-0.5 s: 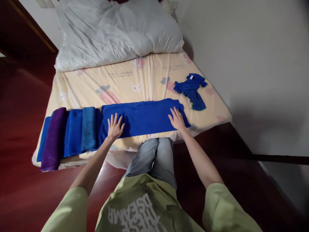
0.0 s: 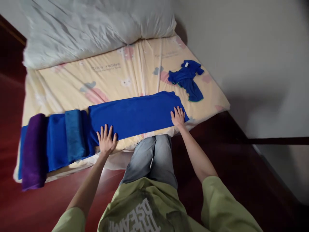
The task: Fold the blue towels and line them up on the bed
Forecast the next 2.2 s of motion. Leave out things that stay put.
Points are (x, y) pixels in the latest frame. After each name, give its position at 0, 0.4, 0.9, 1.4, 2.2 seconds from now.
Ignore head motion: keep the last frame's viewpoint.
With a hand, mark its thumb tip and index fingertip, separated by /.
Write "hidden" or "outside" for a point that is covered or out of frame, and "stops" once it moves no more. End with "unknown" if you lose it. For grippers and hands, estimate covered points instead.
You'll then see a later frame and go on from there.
left hand: (116, 134)/(112, 125) (115, 134)/(113, 125) (116, 134)/(113, 124) (114, 134)/(112, 125) (146, 167)/(147, 154)
right hand: (172, 112)/(174, 107) (176, 93)/(176, 91) (174, 87)/(175, 86) (180, 116)/(183, 110) (150, 153)/(148, 152)

